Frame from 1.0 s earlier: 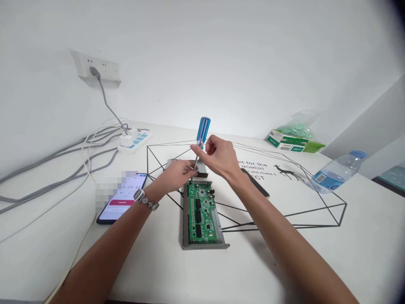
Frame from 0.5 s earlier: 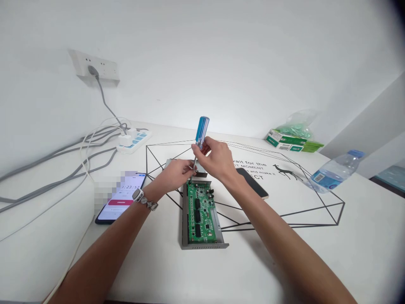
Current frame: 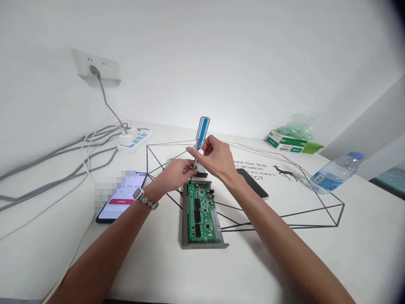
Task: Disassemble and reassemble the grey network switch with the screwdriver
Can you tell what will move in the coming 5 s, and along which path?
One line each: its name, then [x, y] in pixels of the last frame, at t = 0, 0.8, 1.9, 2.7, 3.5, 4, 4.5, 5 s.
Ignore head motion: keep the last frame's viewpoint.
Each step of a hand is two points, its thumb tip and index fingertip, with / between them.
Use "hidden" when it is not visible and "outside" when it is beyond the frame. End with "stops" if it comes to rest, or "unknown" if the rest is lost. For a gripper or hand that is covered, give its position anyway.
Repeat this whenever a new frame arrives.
right hand: [190, 147]/[205, 152] [193, 147]/[203, 150] [192, 157]/[198, 158] [192, 158]/[199, 158] [193, 160]/[199, 160] [194, 160]/[194, 160] [191, 161]/[197, 162] [192, 160]/[189, 161]

